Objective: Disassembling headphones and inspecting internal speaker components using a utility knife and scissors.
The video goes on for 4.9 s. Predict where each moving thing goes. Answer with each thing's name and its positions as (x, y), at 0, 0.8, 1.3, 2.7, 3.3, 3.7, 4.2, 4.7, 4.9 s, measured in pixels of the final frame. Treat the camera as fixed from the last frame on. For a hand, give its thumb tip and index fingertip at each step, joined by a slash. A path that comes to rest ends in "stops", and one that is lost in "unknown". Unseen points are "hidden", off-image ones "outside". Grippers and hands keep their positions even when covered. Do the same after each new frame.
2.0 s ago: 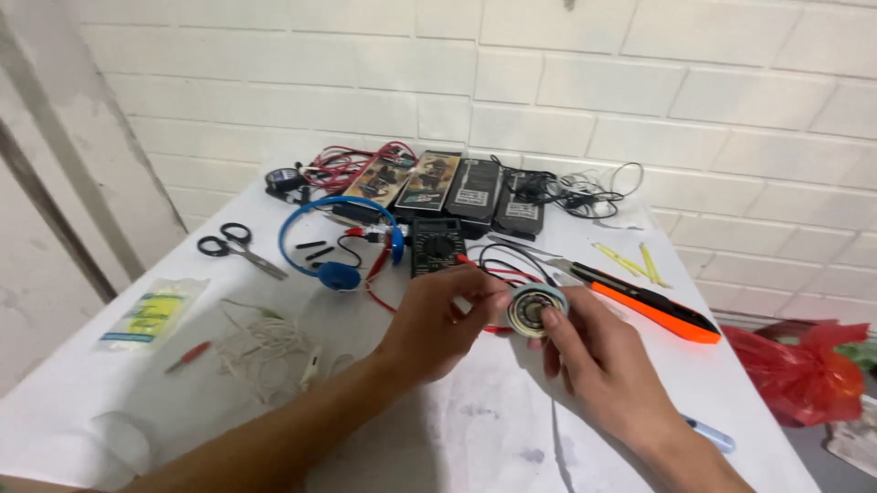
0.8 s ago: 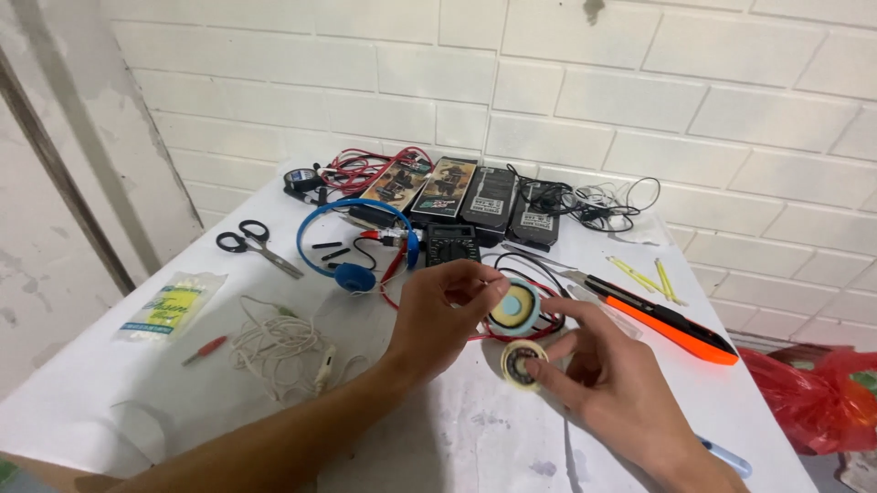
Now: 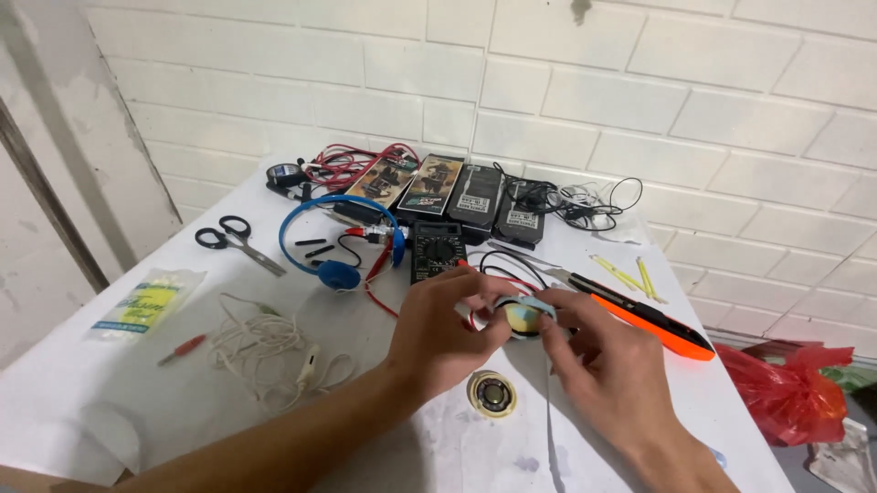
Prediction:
light blue round earcup housing: (523, 315) (541, 329) (516, 299) (493, 255) (494, 256) (494, 258) (500, 261) (492, 263) (493, 266)
yellow cotton swab: hidden hidden (557, 368) (586, 193) (519, 252) (503, 272) (516, 257) (495, 273) (502, 271)
left hand: (498, 318)/(517, 299) (548, 368)/(556, 301) (526, 329)/(529, 273) (470, 243)/(498, 218) (470, 248)/(492, 222) (472, 248)/(492, 219) (480, 255)/(500, 221) (482, 255)/(498, 221) (483, 262)/(494, 222)
right hand: (546, 325)/(538, 304) (551, 318)/(543, 329) (646, 292)/(615, 291) (591, 229)/(585, 215) (533, 271)/(527, 275) (516, 274)/(508, 272) (538, 266)/(532, 262) (505, 283)/(494, 273) (520, 277)/(508, 266)

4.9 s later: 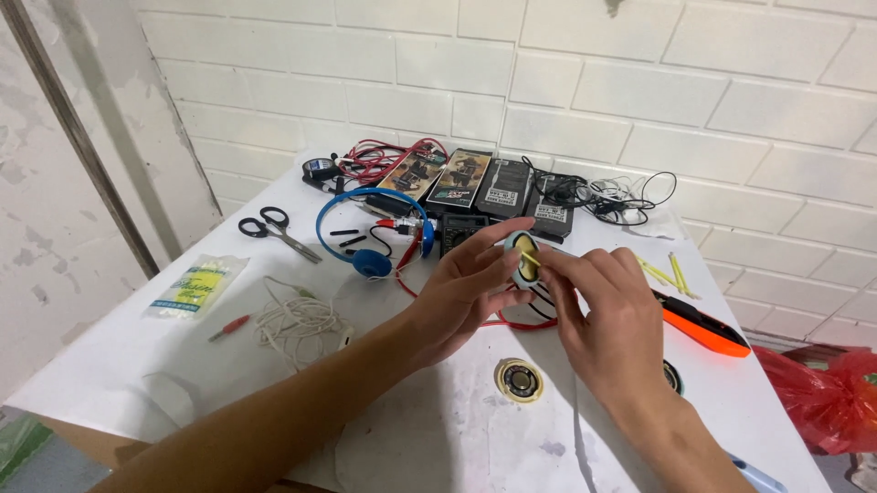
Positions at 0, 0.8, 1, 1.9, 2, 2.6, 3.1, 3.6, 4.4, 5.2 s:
light blue round earcup housing: (522, 259) (523, 260) (526, 261) (536, 266) (535, 267) (538, 271) (533, 278) (527, 287) (537, 268) (536, 260)
yellow cotton swab: (533, 262) (540, 259) (552, 277) (556, 277) (557, 275) (551, 274) (549, 280) (546, 284) hidden (554, 279)
left hand: (513, 254)/(523, 216) (526, 276)/(533, 235) (528, 277)/(538, 236) (531, 281)/(537, 232) (532, 284)/(539, 233) (535, 291)/(541, 227) (527, 272)/(544, 240) (514, 254)/(546, 254) (527, 274)/(536, 237) (522, 257)/(533, 235)
right hand: (550, 269)/(537, 258) (557, 280)/(544, 264) (541, 289)/(545, 262) (564, 276)/(548, 268) (570, 270)/(553, 260) (551, 281)/(582, 259) (552, 278)/(591, 246) (540, 289)/(559, 260) (543, 283)/(541, 288) (549, 271)/(533, 272)

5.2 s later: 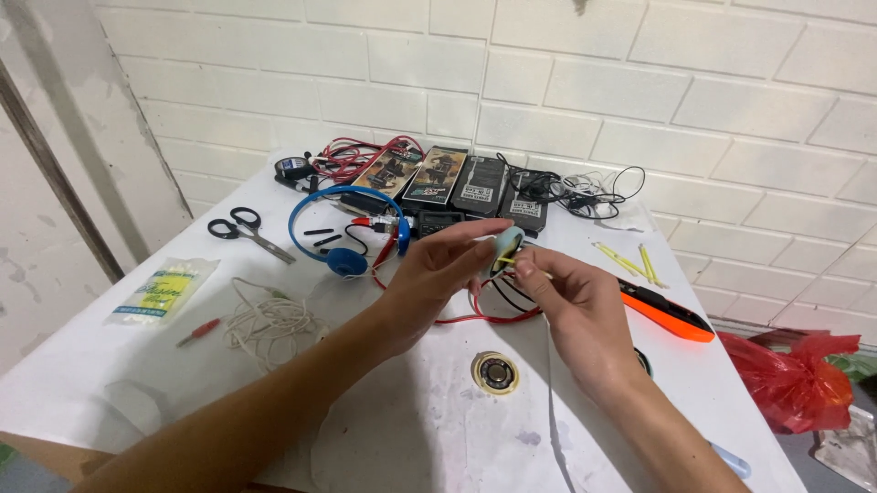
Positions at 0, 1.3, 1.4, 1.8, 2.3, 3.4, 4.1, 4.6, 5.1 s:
light blue round earcup housing: (506, 249) (511, 266) (510, 265) (508, 260) (507, 263) (501, 264) (496, 268) (496, 273) (490, 275)
yellow cotton swab: (521, 266) (519, 257) (519, 255) (509, 261) (518, 252) (506, 263) (505, 256) (505, 263) (495, 272)
left hand: (491, 246)/(504, 226) (498, 271)/(516, 229) (499, 273)/(514, 228) (493, 257)/(522, 219) (487, 245)/(521, 229) (495, 255)/(514, 226) (492, 260)/(509, 235) (491, 256)/(521, 238) (483, 239)/(520, 252)
right hand: (518, 259)/(503, 262) (528, 257)/(525, 259) (533, 258)/(530, 261) (517, 270)/(516, 269) (525, 260)/(522, 268) (512, 269)/(511, 266) (507, 273)/(505, 274) (517, 268)/(517, 268) (504, 281)/(504, 272)

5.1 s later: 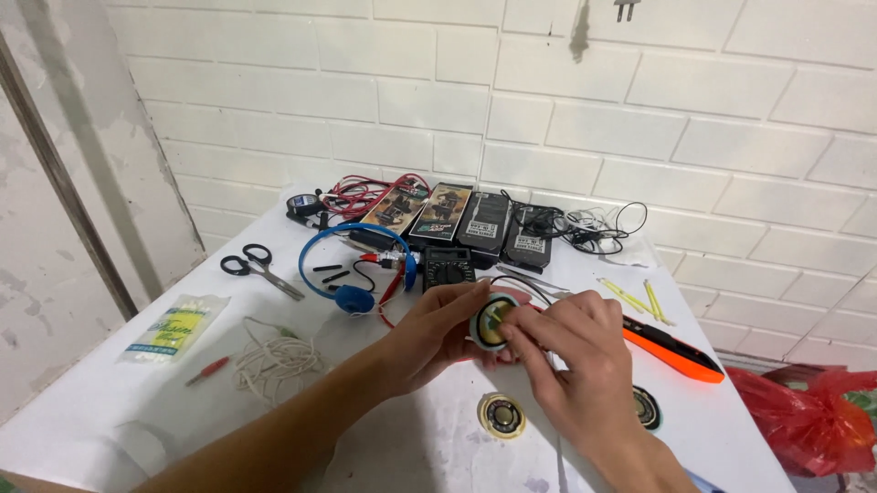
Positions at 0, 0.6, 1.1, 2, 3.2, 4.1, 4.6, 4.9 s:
yellow cotton swab: (499, 320) (508, 311) (512, 309) (520, 308) (516, 310) (503, 312) stops
left hand: (486, 286)/(523, 298) (486, 284)/(528, 293) (484, 296)/(520, 279) (493, 297)/(521, 279) (497, 307)/(518, 279) (492, 299)/(515, 277) (495, 306)/(515, 282) (487, 292)/(507, 269)
right hand: (507, 330)/(507, 321) (517, 318)/(519, 311) (520, 316)/(524, 312) (525, 308)/(523, 313) (525, 315)/(522, 314) (510, 320)/(510, 315) (522, 312)/(519, 311) (515, 321)/(514, 323)

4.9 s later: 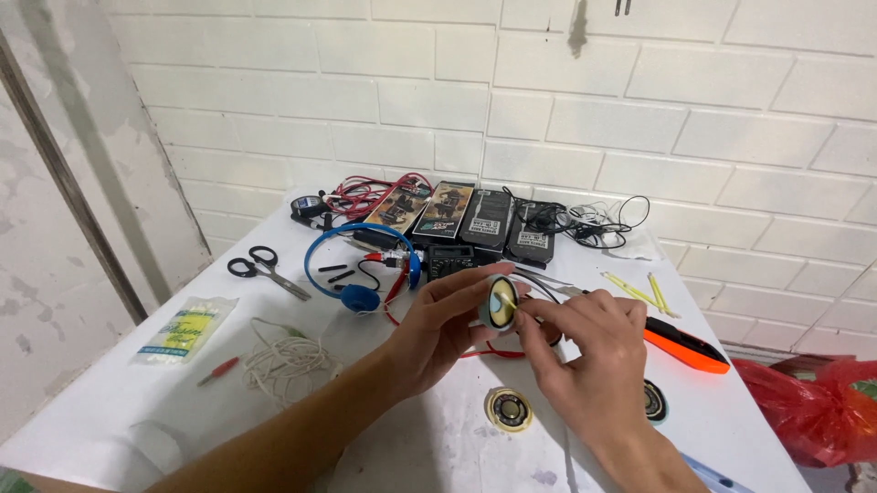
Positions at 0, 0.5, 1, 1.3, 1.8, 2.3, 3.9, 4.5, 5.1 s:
light blue round earcup housing: (499, 303) (506, 309) (505, 304) (508, 310) (496, 291) (494, 287) (501, 283) (488, 282) (470, 279)
yellow cotton swab: (511, 304) (516, 300) (521, 301) (523, 302) (528, 302) (576, 323) hidden (522, 278) (494, 307)
left hand: (491, 286)/(511, 264) (503, 301)/(524, 271) (494, 292)/(514, 269) (500, 303)/(516, 276) (495, 302)/(503, 261) (484, 285)/(496, 252) (495, 282)/(512, 251) (492, 307)/(498, 259) (482, 307)/(483, 262)
right hand: (519, 314)/(518, 316) (522, 310)/(522, 305) (510, 327)/(509, 316) (530, 306)/(530, 303) (508, 338)/(515, 352) (563, 305)/(547, 299) unknown

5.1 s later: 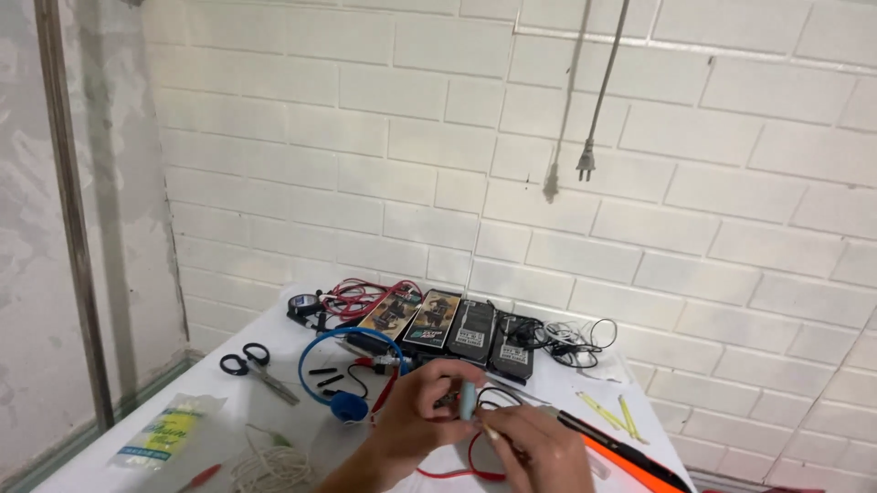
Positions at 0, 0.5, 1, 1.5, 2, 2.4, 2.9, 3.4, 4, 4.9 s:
light blue round earcup housing: (467, 400) (473, 405) (473, 407) (475, 411) (481, 419) (478, 412) (480, 402) (495, 402) (483, 397) (468, 423)
yellow cotton swab: (488, 429) (501, 408) (504, 416) (498, 418) (511, 400) (503, 401) (513, 395) (515, 406) (513, 404) (510, 397)
left hand: (477, 428)/(479, 384) (475, 437)/(490, 379) (481, 438)/(492, 385) (484, 444)/(492, 391) (490, 452)/(496, 398) (493, 437)/(494, 387) (471, 399)/(486, 366) (479, 406)/(494, 380) (471, 399)/(479, 374) (472, 423)/(480, 391)
right hand: (487, 429)/(480, 417) (503, 416)/(496, 406) (506, 423)/(495, 408) (496, 424)/(488, 419) (505, 403)/(497, 414) (502, 405)/(492, 397) (513, 404)/(501, 395) (512, 412)/(503, 396) (502, 408)/(497, 389) (501, 410)/(507, 374)

